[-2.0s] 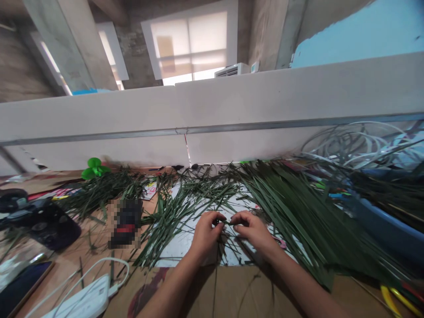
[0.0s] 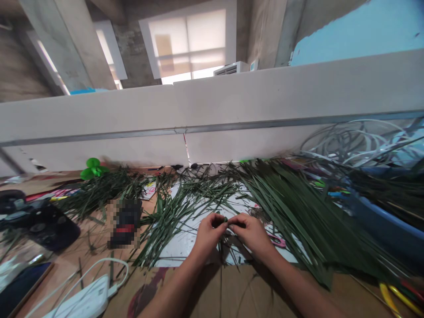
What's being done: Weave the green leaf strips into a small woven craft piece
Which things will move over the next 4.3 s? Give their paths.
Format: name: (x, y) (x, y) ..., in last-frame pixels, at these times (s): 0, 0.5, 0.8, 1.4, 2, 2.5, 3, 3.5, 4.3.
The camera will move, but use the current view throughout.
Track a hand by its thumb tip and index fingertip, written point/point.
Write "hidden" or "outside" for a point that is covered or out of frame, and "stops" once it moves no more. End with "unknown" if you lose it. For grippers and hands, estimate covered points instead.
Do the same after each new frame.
right hand: (230, 225)/(227, 223) (232, 220)/(232, 214) (231, 221)/(232, 215) (232, 222)/(228, 219) (232, 225)/(227, 222) (234, 223)/(230, 223) (234, 221)/(230, 225) (233, 222)/(227, 218) (235, 221)/(228, 220)

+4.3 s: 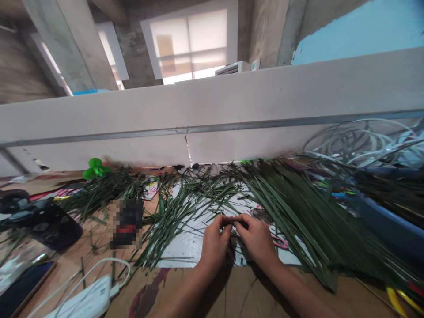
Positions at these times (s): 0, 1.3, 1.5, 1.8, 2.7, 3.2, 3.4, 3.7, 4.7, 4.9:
left hand: (230, 227)/(235, 223) (221, 222)/(224, 224) (219, 221)/(221, 223) (218, 220)/(221, 218) (221, 222)/(225, 223) stops
right hand: (238, 222)/(230, 220) (235, 221)/(232, 222) (234, 222)/(234, 223) (236, 224)/(237, 224) (236, 229)/(236, 230) (231, 221)/(233, 225) (229, 224)/(233, 228) (229, 226)/(234, 232) (228, 227)/(232, 232) (230, 231)/(230, 231)

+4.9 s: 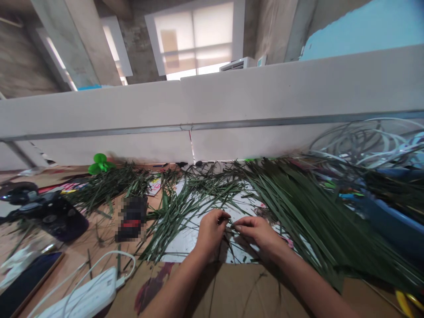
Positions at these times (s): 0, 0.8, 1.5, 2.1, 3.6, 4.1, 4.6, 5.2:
small woven green leaf piece: (229, 227) (225, 224) (223, 217) (224, 215) (231, 219) (232, 223) (241, 228) (236, 224)
left hand: (224, 222)/(231, 219) (221, 226)/(219, 227) (216, 219)/(219, 220) (218, 219)/(221, 220) (226, 213)/(227, 212) (227, 217)/(224, 211) (238, 235)/(245, 235) (228, 229)/(236, 226)
right hand: (234, 228)/(234, 228) (237, 232)/(232, 232) (235, 223)/(237, 228) (237, 216)/(237, 219) (236, 219)/(237, 222) (241, 209)/(239, 236) (238, 216)/(234, 212) (241, 217)/(239, 216)

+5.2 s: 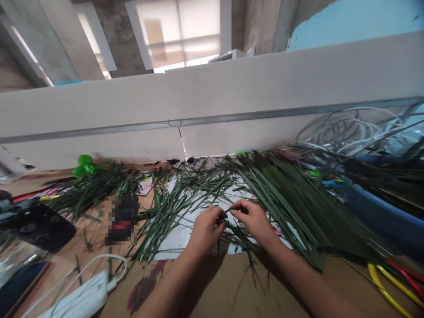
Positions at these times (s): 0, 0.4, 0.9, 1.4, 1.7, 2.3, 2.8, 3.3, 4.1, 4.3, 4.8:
left hand: (219, 223)/(227, 220) (218, 223)/(220, 224) (224, 221)/(221, 222) (224, 219)/(221, 218) (222, 217)/(222, 215) (218, 206)/(214, 214) (211, 200)/(212, 200) (226, 218)/(228, 217) (224, 217)/(228, 213) (222, 215)/(225, 214) (227, 214)/(223, 213)
right hand: (231, 211)/(230, 210) (230, 218)/(225, 220) (228, 218)/(225, 222) (230, 215)/(224, 210) (232, 214)/(227, 216) (237, 209)/(236, 213) (236, 211)/(234, 214) (232, 212)/(231, 214) (229, 215)/(227, 215) (227, 214)/(227, 211) (230, 211)/(228, 212)

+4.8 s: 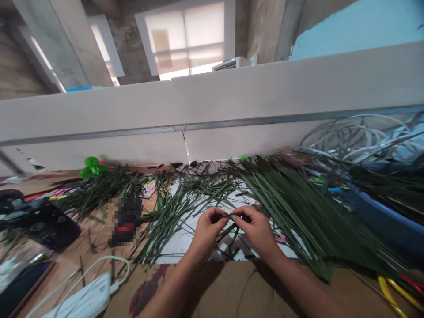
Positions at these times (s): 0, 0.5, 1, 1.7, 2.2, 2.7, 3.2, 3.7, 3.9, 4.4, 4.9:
small woven green leaf piece: (229, 218) (229, 219) (240, 209) (237, 225) (236, 231) (242, 228) (242, 238) (241, 236) (241, 233) (242, 235) (242, 237)
left hand: (230, 219)/(226, 218) (231, 217)/(224, 214) (216, 203)/(216, 203) (231, 215)/(234, 212) (239, 227)/(233, 219) (237, 229)/(239, 231) (236, 242)/(242, 241) (236, 235)/(240, 238) (235, 234)/(238, 238) (239, 234)/(242, 238) (236, 237)/(238, 236)
right hand: (233, 216)/(231, 217) (233, 215)/(233, 218) (246, 192)/(248, 195) (243, 190)/(249, 193) (255, 207)/(258, 203) (254, 217)/(255, 216) (252, 223)/(250, 220) (255, 219)/(253, 207) (251, 221)/(250, 216) (249, 222)/(249, 222) (249, 228)/(247, 226)

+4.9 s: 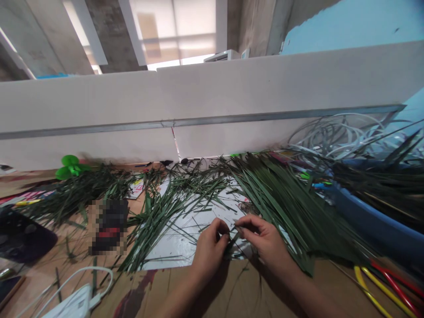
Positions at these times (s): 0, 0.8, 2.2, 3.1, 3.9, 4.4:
left hand: (225, 237)/(228, 236) (229, 238)/(230, 233) (235, 239)/(232, 234) (234, 239)/(234, 238) (228, 238)/(234, 235) (235, 238)/(239, 235)
right hand: (239, 229)/(236, 227) (237, 234)/(229, 234) (246, 224)/(237, 222) (239, 231)/(234, 231) (234, 232)/(236, 232) (237, 232)/(238, 232)

